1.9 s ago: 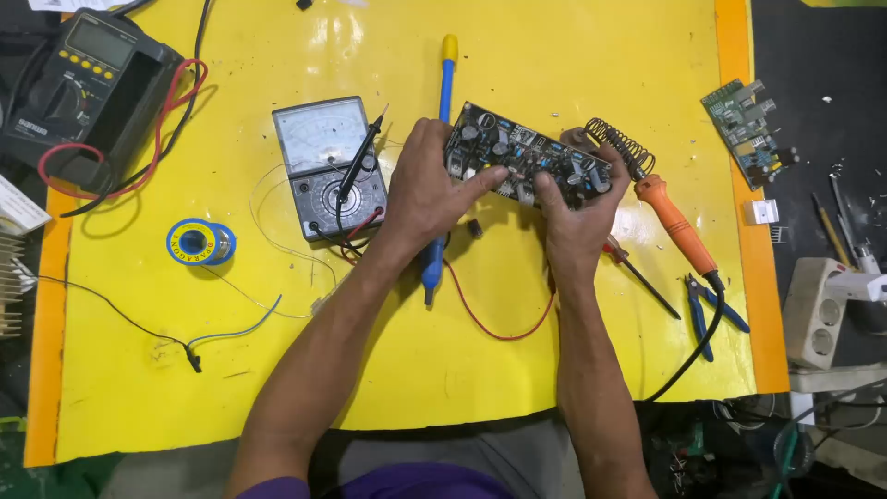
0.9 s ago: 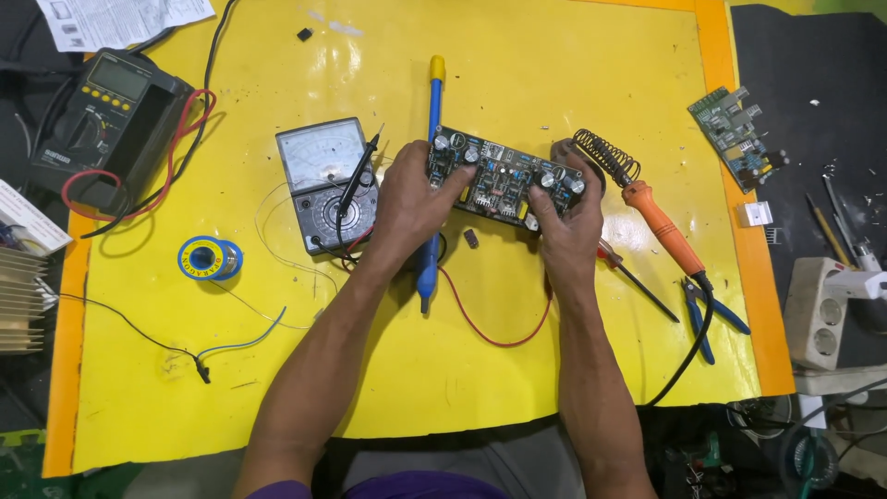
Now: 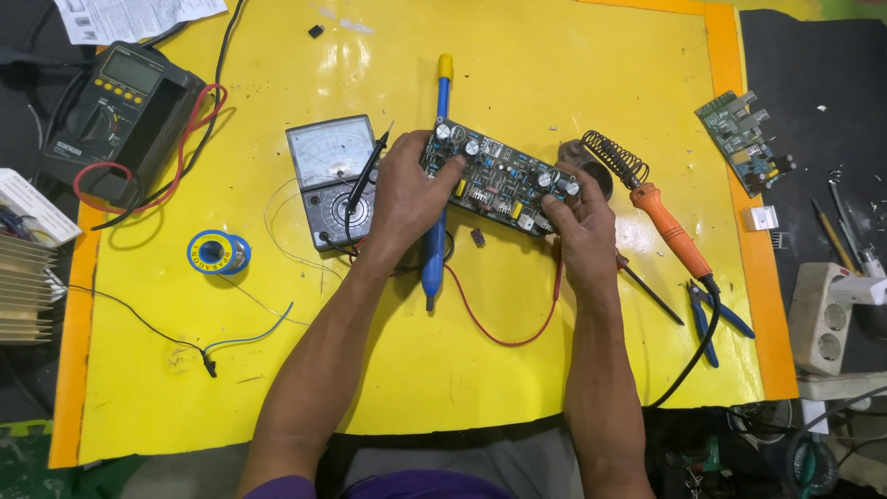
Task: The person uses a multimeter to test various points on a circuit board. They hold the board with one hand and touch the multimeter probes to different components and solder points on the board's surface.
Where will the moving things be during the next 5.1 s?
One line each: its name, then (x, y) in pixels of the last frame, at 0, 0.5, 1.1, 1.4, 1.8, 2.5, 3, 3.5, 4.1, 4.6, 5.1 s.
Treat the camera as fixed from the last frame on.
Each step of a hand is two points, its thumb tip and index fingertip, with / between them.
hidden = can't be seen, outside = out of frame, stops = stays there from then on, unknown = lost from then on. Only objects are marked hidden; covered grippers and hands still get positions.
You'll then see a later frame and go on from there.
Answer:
left hand: (454, 158)/(437, 139) (474, 172)/(448, 135) (488, 172)/(418, 99) (481, 168)/(428, 104) (482, 169)/(428, 104) (473, 169)/(432, 102) (479, 174)/(436, 118) (474, 171)/(442, 125) (473, 169)/(446, 117) (462, 171)/(445, 117) (471, 169)/(445, 109)
right hand: (549, 203)/(563, 167) (537, 196)/(579, 161) (537, 210)/(579, 181) (536, 217)/(579, 190) (535, 215)/(577, 191) (537, 208)/(572, 179) (544, 197)/(564, 166) (544, 198)/(560, 165) (531, 194)/(568, 170) (531, 197)/(561, 169) (538, 196)/(572, 170)

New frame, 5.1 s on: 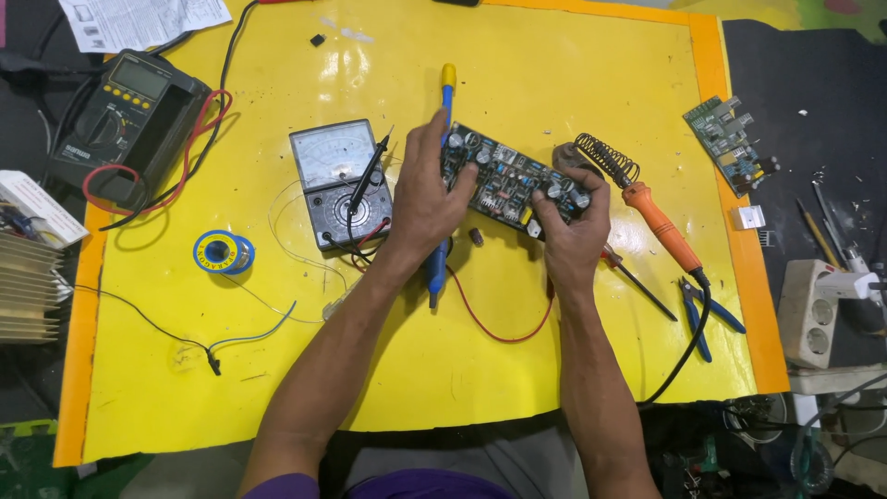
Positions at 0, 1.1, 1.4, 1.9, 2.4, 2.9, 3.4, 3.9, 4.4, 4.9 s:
black circuit board with capacitors: (513, 184) (521, 229) (491, 239) (485, 240) (485, 240) (485, 240) (485, 240) (485, 240) (486, 240) (495, 215)
black multimeter probe: (369, 172) (369, 172) (358, 170) (343, 168) (326, 166) (329, 179) (329, 165) (445, 140) (429, 223) (400, 232)
red multimeter probe: (548, 279) (548, 279) (548, 279) (548, 279) (547, 271) (554, 259) (564, 243) (570, 240) (537, 237) (560, 227)
left hand: (470, 167)/(445, 109) (445, 162)/(452, 158) (385, 161)/(363, 132) (363, 151)/(352, 148) (308, 177)/(335, 166) (315, 184)/(334, 176) (311, 173)/(332, 161) (446, 157)/(472, 122) (452, 232)/(471, 219) (430, 243)/(451, 226)
right hand: (535, 194)/(568, 168) (546, 227)/(574, 205) (519, 232)/(534, 220) (560, 237)/(570, 242) (558, 252)/(570, 235) (569, 258)/(552, 244) (570, 250)/(572, 240) (558, 241)/(549, 235) (517, 241)/(521, 223) (540, 229)/(552, 219)

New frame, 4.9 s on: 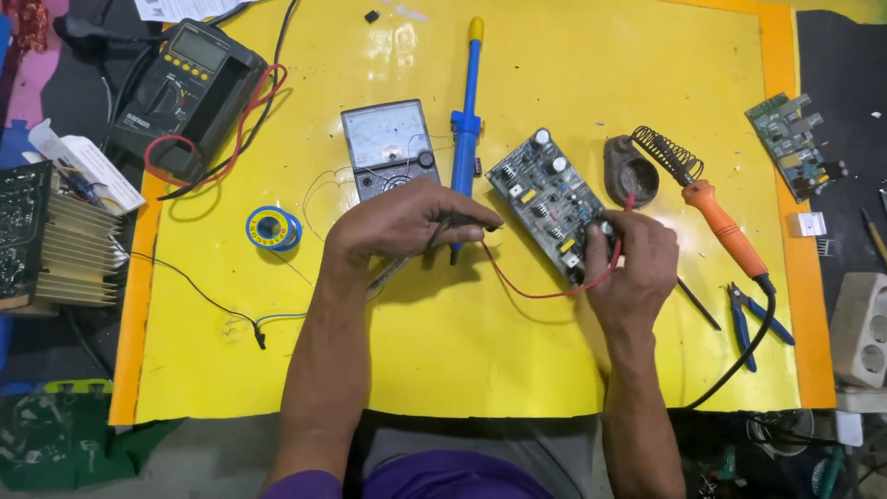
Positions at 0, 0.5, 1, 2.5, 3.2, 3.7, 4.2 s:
black circuit board with capacitors: (552, 208) (535, 231) (535, 231) (535, 231) (535, 231) (535, 231) (509, 241)
black multimeter probe: (452, 220) (423, 242) (428, 233) (436, 150) (386, 125) (463, 158) (465, 201)
red multimeter probe: (624, 225) (487, 232) (586, 215) (395, 258) (667, 233) (611, 244) (553, 283)
blue desoldering pump with yellow cap: (466, 139) (464, 137) (492, 155) (543, 125) stops
clear tester screwdriver: (387, 273) (387, 273) (387, 273) (386, 282) (647, 239) (580, 226) (623, 230)
left hand: (483, 233)/(503, 218) (446, 252)/(466, 243) (449, 241)/(472, 229) (452, 157)/(461, 122) (368, 151)/(403, 110) (493, 163)/(504, 141) (502, 211)/(516, 207)
right hand: (592, 225)/(605, 216) (461, 224)/(473, 216) (557, 215)/(569, 194) (404, 290)/(395, 277) (639, 237)/(649, 224) (587, 252)/(598, 238) (519, 290)/(538, 271)

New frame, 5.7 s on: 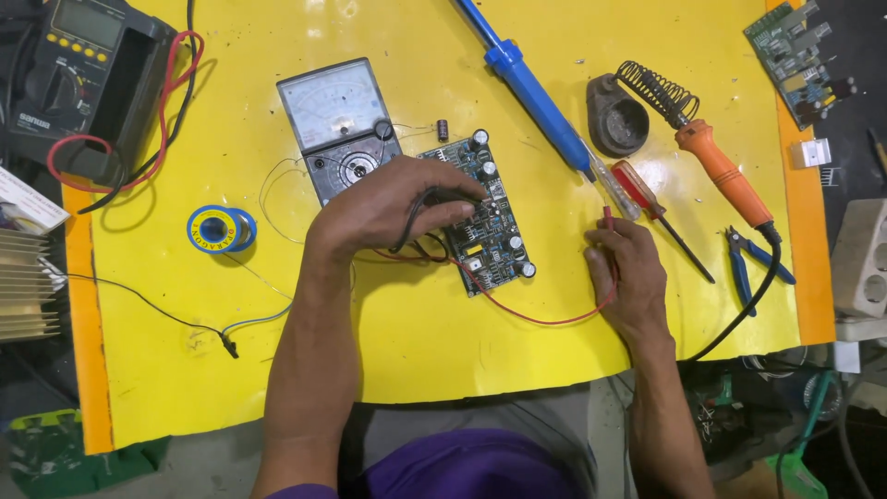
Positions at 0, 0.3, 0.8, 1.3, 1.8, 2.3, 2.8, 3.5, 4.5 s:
black multimeter probe: (446, 194) (415, 188) (408, 157) (440, 178) (450, 179) (464, 187) (462, 187) (462, 185) (464, 208)
red multimeter probe: (608, 236) (643, 238) (568, 203) (562, 162) (559, 186) (553, 203) (549, 207) (549, 209) (546, 216)
left hand: (475, 208)/(488, 198) (451, 201)/(467, 190) (437, 162)/(454, 148) (468, 185)/(478, 174) (476, 187)/(481, 181) (490, 196)/(489, 188) (486, 197)/(488, 188) (487, 198)/(489, 187) (491, 225)/(494, 215)
right hand: (592, 248)/(592, 233) (627, 256)/(625, 241) (551, 210)/(544, 199) (551, 158)/(540, 126) (522, 188)/(523, 174) (517, 213)/(514, 201) (518, 217)/(513, 206) (518, 220)/(510, 208) (514, 229)/(507, 220)

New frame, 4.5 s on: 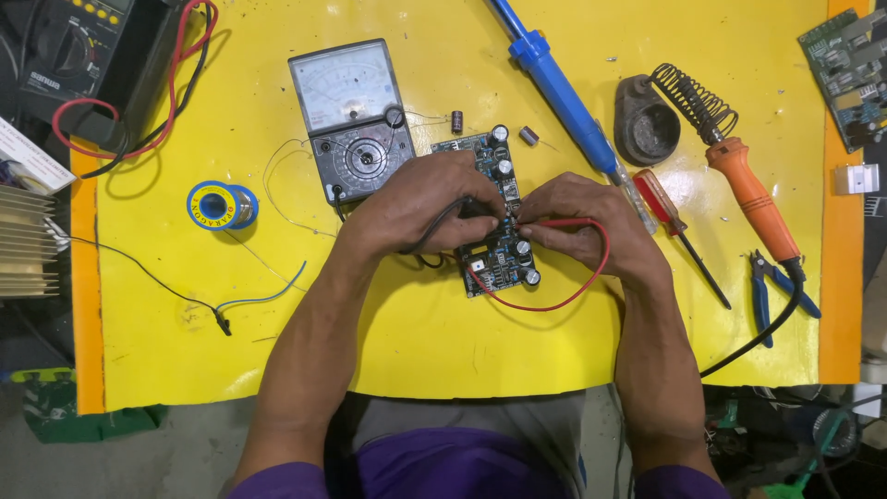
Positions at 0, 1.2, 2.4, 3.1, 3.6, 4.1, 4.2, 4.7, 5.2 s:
black multimeter probe: (471, 207) (491, 246) (477, 224) (480, 224) (473, 228) (477, 235) stops
left hand: (498, 228)/(503, 217) (502, 230)/(507, 231) (501, 221)/(504, 231) (503, 226)/(508, 231) (504, 234)/(505, 237) (503, 235)/(502, 243) (505, 235)/(501, 247) (503, 236)/(496, 243) (505, 235)/(491, 244)

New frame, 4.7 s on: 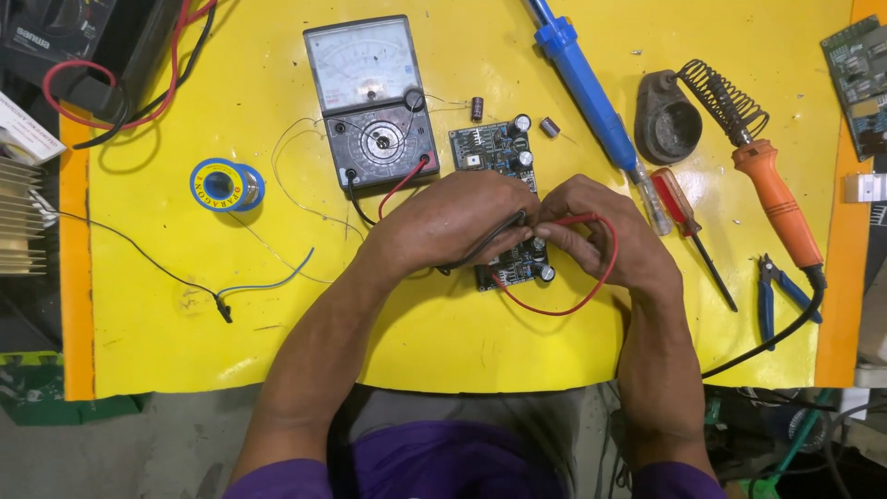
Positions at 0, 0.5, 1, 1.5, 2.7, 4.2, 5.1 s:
black multimeter probe: (500, 230) (504, 232) (502, 230) (504, 229) (504, 226) (509, 229) (476, 216)
red multimeter probe: (571, 220) (570, 223) (571, 209) (573, 212) (556, 240) (549, 242) (561, 245)
left hand: (528, 230)/(518, 238) (529, 230)/(513, 238) (531, 227)/(516, 238) (536, 225)/(523, 236) (514, 219)/(513, 223) (520, 224)/(517, 220) (512, 245)/(517, 241)
right hand: (535, 236)/(537, 226) (536, 235)/(542, 226) (540, 221)/(545, 215) (541, 226)/(544, 218) (524, 245)/(517, 235) (517, 246)/(517, 233) (528, 254)/(525, 246)

